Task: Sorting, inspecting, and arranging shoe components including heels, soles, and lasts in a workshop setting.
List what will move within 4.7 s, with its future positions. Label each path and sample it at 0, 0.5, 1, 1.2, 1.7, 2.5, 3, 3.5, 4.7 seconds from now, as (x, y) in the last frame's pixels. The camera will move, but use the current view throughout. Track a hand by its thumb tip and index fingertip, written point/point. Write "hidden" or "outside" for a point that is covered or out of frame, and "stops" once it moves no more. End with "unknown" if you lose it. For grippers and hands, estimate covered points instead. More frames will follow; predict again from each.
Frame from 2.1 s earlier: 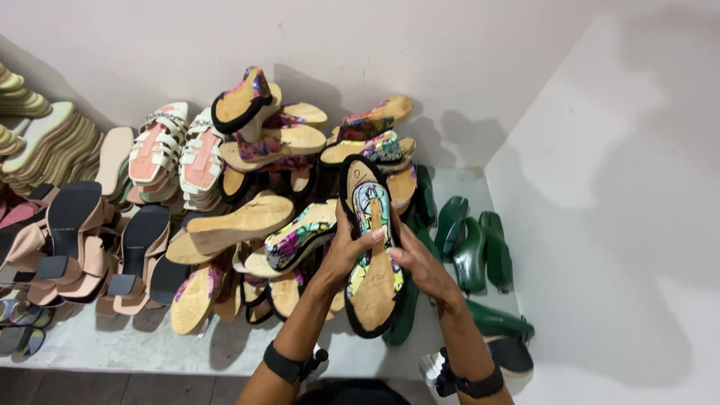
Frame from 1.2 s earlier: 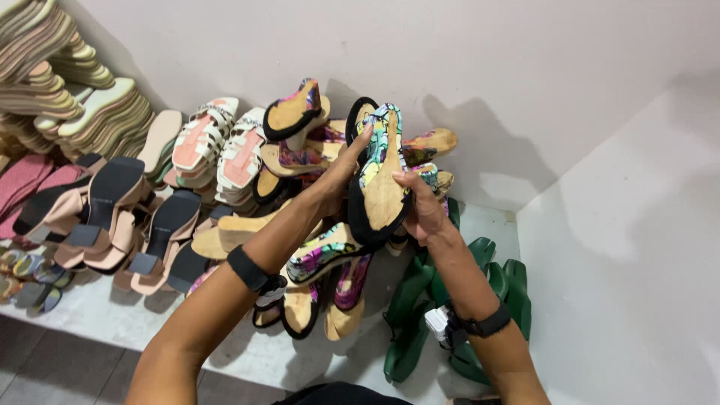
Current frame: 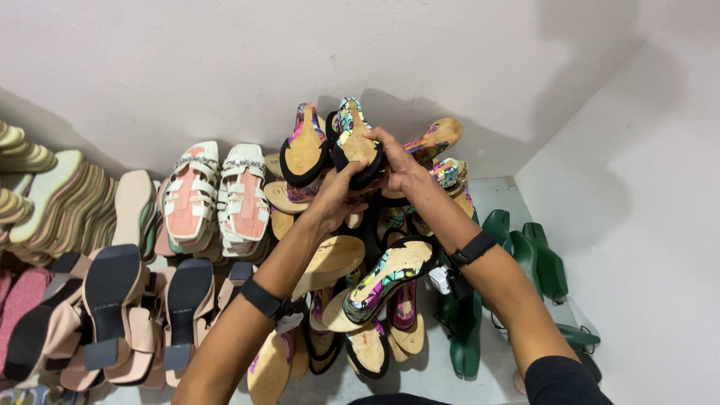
left hand: (362, 161)/(366, 163) (363, 166)/(366, 169) (367, 167)/(367, 171) (363, 165)/(365, 167) (360, 165)/(364, 169) (360, 170)/(361, 175) (346, 227)/(341, 214) (468, 306)/(462, 284) (536, 253)/(516, 251)
right hand: (367, 132)/(352, 148) (369, 135)/(352, 148) (370, 132)/(350, 148) (369, 131)/(352, 146) (366, 131)/(350, 148) (366, 131)/(352, 146) (445, 192)/(440, 173) (520, 295)/(521, 285) (511, 242)/(511, 228)

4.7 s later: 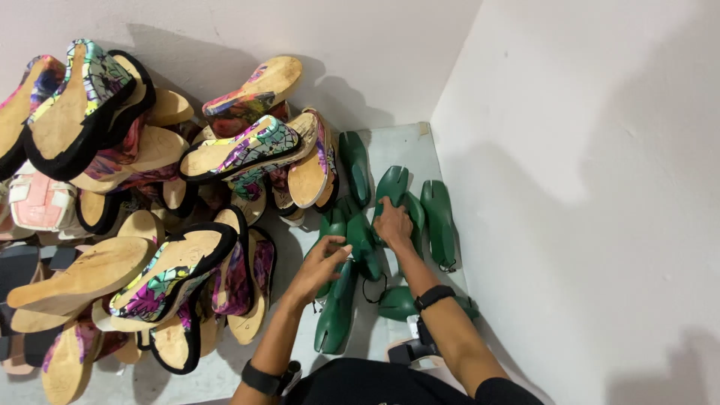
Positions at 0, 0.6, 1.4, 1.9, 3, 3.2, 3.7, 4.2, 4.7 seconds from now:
green plastic shoe last: (390, 191) (392, 198) (371, 236) (391, 185) (373, 160) stops
green plastic shoe last: (415, 219) (415, 219) (415, 219) (415, 219) (415, 219) (415, 219) (415, 219) (415, 219) (397, 231)
left hand: (348, 246)/(344, 240) (336, 250)/(341, 217) (362, 237)/(368, 219) (373, 213)/(363, 202) (359, 213)/(354, 210) (361, 214)/(355, 211) (353, 227)/(351, 221) (351, 252)/(351, 245) (346, 263)/(344, 255)
right hand: (378, 218)/(383, 200) (401, 198)/(403, 186) (371, 243)/(375, 231) (384, 187)/(405, 193) (365, 154)/(381, 147) (360, 161)/(381, 149) (385, 214)/(395, 194) (404, 246)/(420, 239) (378, 262)/(421, 217)

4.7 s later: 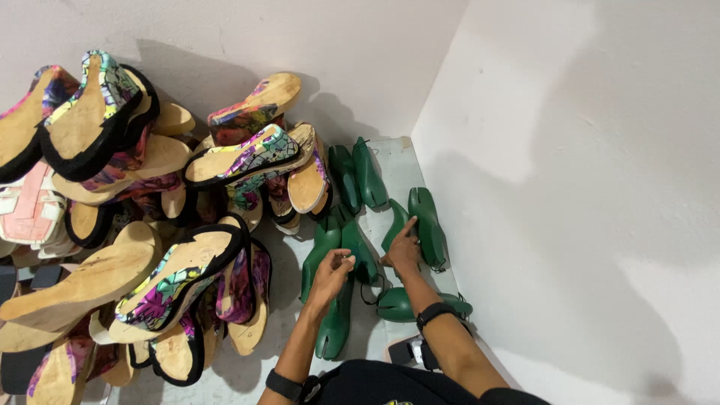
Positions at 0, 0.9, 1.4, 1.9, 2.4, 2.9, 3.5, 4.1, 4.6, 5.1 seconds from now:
green plastic shoe last: (396, 231) (394, 212) (401, 158) (392, 150) (390, 155) (388, 162) stops
green plastic shoe last: (429, 227) (429, 227) (429, 227) (429, 227) (429, 227) (418, 211) (407, 210) (370, 247) (389, 212) (417, 156)
left hand: (352, 258)/(349, 253) (387, 216)/(384, 214) (379, 219)/(370, 208) (366, 226)/(362, 212) (362, 222)/(361, 214) (367, 235)/(367, 226) (358, 232)/(360, 231) (359, 252)/(381, 247) (398, 243)/(384, 219) (386, 229)/(382, 220)
right hand: (378, 261)/(418, 217) (403, 226)/(395, 218) (397, 179)/(414, 167) (389, 163)/(401, 155) (386, 172)/(402, 161) (408, 220)/(428, 206) (416, 233)/(427, 203) (400, 248)/(371, 234) (380, 225)/(404, 212) (410, 172)/(433, 157)

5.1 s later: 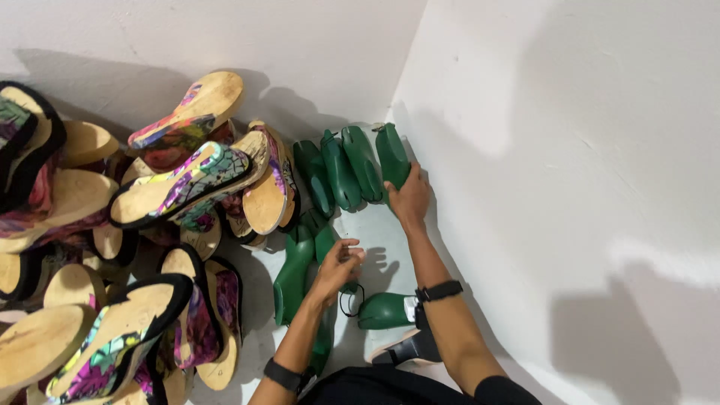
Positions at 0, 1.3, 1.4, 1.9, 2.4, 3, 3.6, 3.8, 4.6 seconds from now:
green plastic shoe last: (393, 161) (388, 152) (387, 152) (384, 147) (392, 158) (397, 162) stops
green plastic shoe last: (327, 244) (327, 244) (327, 244) (327, 244) (327, 244) (333, 286) (329, 294) (339, 295) (337, 277)
left hand: (362, 255)/(358, 242) (345, 246)/(348, 238) (346, 247)/(349, 239) (330, 255)/(331, 247) (315, 283)/(317, 273) (302, 317)/(302, 307) (308, 318)/(306, 307) (316, 309)/(315, 299) (360, 302)/(332, 254)
right hand: (385, 185)/(410, 165) (392, 164)/(398, 158) (388, 165)/(395, 160) (384, 155)/(393, 155) (394, 195)/(406, 158) (337, 293)/(350, 262) (344, 280)/(356, 260) (355, 280)/(372, 256) (361, 261)/(373, 251)

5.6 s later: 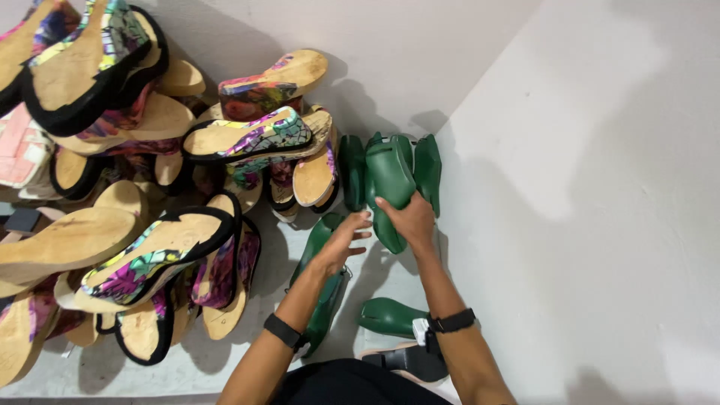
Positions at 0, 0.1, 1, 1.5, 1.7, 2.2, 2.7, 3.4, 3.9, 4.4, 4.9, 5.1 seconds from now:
green plastic shoe last: (390, 189) (389, 182) (367, 157) (371, 161) (372, 163) (370, 169) stops
green plastic shoe last: (318, 242) (318, 242) (318, 242) (318, 242) (318, 242) (329, 253) (318, 252) (359, 240) (399, 214) (405, 171) stops
left hand: (360, 213)/(372, 215) (376, 224)/(370, 215) (371, 202)/(358, 190) (372, 207)/(357, 195) (361, 225)/(352, 211) (336, 284)/(311, 254) (318, 277)/(303, 267) (353, 260)/(354, 251) (388, 231)/(388, 233) (369, 235)/(370, 231) (361, 234)/(364, 234) (360, 236)/(364, 236)
right hand: (375, 203)/(400, 196) (371, 185)/(398, 183) (354, 159)/(379, 161) (360, 161)/(382, 172) (370, 171)/(388, 177) (354, 257)/(365, 241) (338, 287)/(347, 268) (352, 287)/(370, 239) (369, 250)/(398, 229) (385, 205)/(419, 182) (386, 204)/(418, 178) (393, 204)/(419, 174)

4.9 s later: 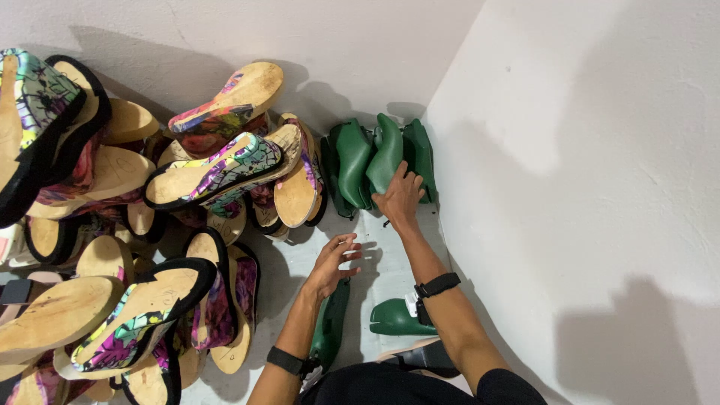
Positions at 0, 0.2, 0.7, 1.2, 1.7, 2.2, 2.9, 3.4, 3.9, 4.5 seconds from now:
green plastic shoe last: (385, 155) (387, 157) (390, 159) (387, 162) (388, 169) (388, 170) (395, 162) (404, 156) (407, 151) (411, 151)
left hand: (351, 240)/(356, 237) (350, 242)/(356, 240) (344, 246)/(349, 244) (337, 253)/(343, 250) (321, 265)/(327, 262) (315, 272)/(320, 269) (321, 266)/(325, 264) (322, 263)/(326, 262) (320, 263)/(324, 261) (325, 282)/(323, 274)
right hand: (376, 200)/(405, 165) (383, 198)/(405, 161) (380, 195)/(399, 159) (383, 201)/(396, 166) (384, 212)/(400, 172) (387, 214)/(409, 173) (394, 191)/(417, 171) (412, 175)/(420, 165) (419, 167)/(423, 172) (401, 199)/(421, 187)

